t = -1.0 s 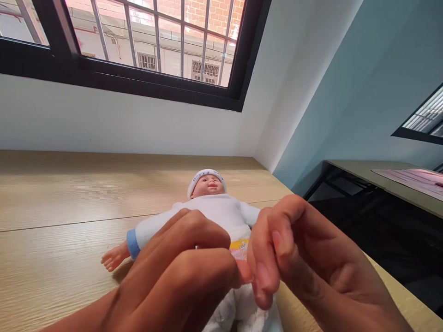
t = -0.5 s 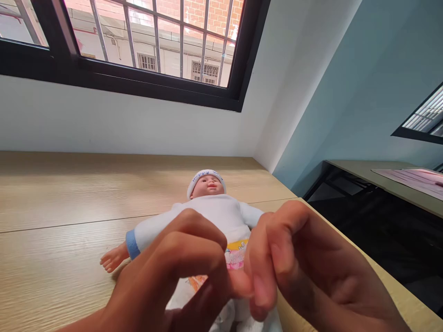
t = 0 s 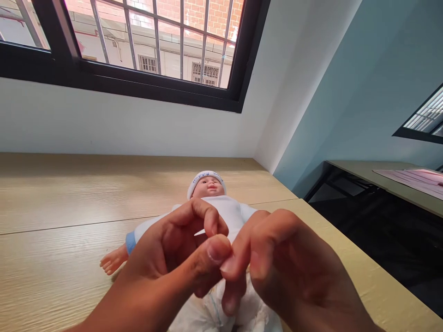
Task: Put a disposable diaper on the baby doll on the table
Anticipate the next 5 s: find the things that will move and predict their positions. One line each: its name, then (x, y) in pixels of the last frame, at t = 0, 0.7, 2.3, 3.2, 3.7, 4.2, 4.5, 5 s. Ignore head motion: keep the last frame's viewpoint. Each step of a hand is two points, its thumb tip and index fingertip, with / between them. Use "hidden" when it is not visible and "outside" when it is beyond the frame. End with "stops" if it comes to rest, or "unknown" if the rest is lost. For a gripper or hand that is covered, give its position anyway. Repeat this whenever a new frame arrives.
thin white thread: hidden (227, 241) (225, 226) (225, 239) (230, 242) (248, 251) (256, 258) (271, 264)
left hand: (258, 240)/(222, 244) (238, 229)/(222, 242) (231, 228)/(210, 237) (231, 229)/(214, 241) (247, 248)/(227, 250) (247, 271)/(225, 261) (249, 263)/(236, 276) (250, 285)/(216, 289)
right hand: (261, 270)/(265, 291) (241, 248)/(239, 268) (239, 225)/(226, 233) unknown

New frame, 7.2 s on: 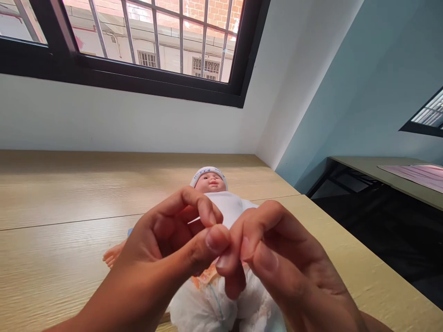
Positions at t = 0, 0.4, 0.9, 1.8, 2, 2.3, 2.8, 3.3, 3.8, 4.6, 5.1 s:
thin white thread: (232, 238) (229, 231) (234, 226) (244, 231) (244, 247) (242, 253) (231, 235) (241, 251) (245, 263) (238, 231) (242, 256)
left hand: (235, 227)/(217, 238) (225, 215)/(216, 226) (225, 244)/(223, 258) (228, 238)/(232, 260) (235, 244)/(236, 267) (251, 252)/(242, 261) (231, 215)/(201, 225) (251, 256)/(227, 255) (263, 273)/(234, 270) (246, 231)/(220, 240) (257, 273)/(236, 223)

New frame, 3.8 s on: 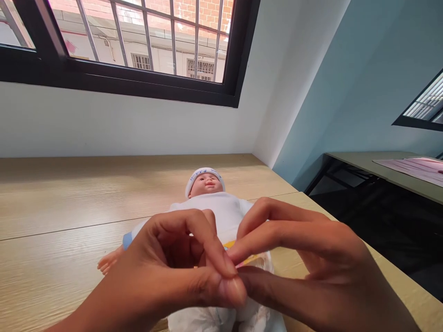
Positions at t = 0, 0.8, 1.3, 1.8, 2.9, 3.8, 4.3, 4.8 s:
thin white thread: (236, 267) (231, 234) (234, 260) (247, 236) (243, 227) (229, 218) (216, 203) (170, 170)
left hand: (254, 277)/(224, 276) (238, 234)/(212, 244) (249, 277)/(228, 226) (247, 248)/(225, 243) (236, 230)/(222, 262) (216, 206)/(203, 227) (174, 168)/(148, 202) (154, 163)/(132, 188)
right hand: (226, 278)/(225, 267) (239, 248)/(232, 229) (229, 264)/(225, 263) (255, 231)/(260, 239) (255, 221)/(259, 228) (250, 220)/(250, 235) (271, 218)/(272, 238) (294, 200)/(289, 219)

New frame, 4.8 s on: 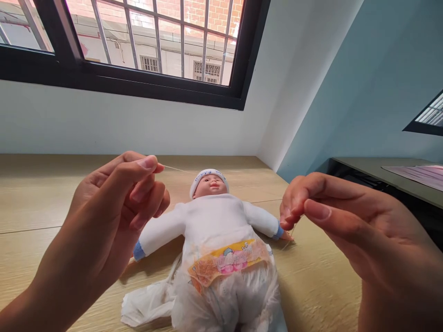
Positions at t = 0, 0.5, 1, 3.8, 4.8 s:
thin white thread: (181, 171) (248, 229) (235, 233) (243, 261) (229, 275)
left hand: (165, 164)/(145, 186) (226, 227)/(229, 230) (244, 241)/(242, 235) (243, 250)/(210, 266) (226, 270)/(216, 286)
right hand: (301, 204)/(295, 222) (257, 223)/(256, 234) (248, 238)/(240, 242) unknown

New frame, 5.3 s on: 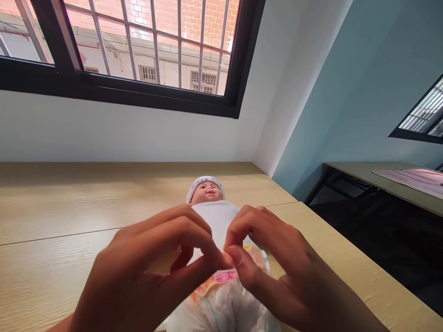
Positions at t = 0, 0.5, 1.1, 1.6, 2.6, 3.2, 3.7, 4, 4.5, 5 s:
thin white thread: (227, 256) (233, 233) (245, 246) (229, 255) (207, 231) (218, 250) (224, 243) (219, 234) (221, 235) (221, 246)
left hand: (228, 252)/(222, 277) (218, 241)/(219, 239) (219, 244)/(207, 268) (213, 251)/(207, 279) (213, 209)/(193, 219) (217, 258)/(213, 266) (225, 257)/(220, 289) (210, 230)/(213, 248) (212, 231)/(200, 249) (214, 235)/(203, 255)
right hand: (233, 257)/(237, 266) (238, 236)/(241, 243) (271, 222)/(275, 241) (261, 240)/(263, 263) (223, 257)/(214, 268) (235, 236)/(215, 245) (229, 224)/(219, 235) (218, 229)/(209, 242) (248, 227)/(226, 234) (227, 239)/(214, 254)

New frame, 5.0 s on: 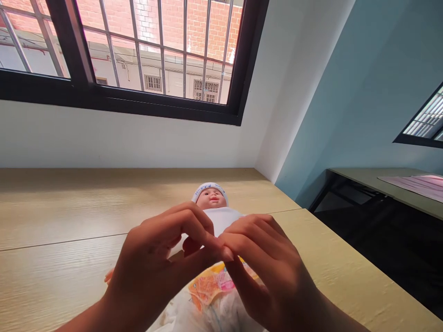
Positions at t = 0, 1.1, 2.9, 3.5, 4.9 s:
thin white thread: (227, 254) hidden (257, 243) (236, 230) (254, 260)
left hand: (220, 243)/(210, 262) (241, 296)/(237, 310) unknown
right hand: (233, 246)/(220, 261) (238, 245)/(237, 265) (266, 222)/(264, 234) (256, 229)/(255, 249) (296, 217)/(295, 231)

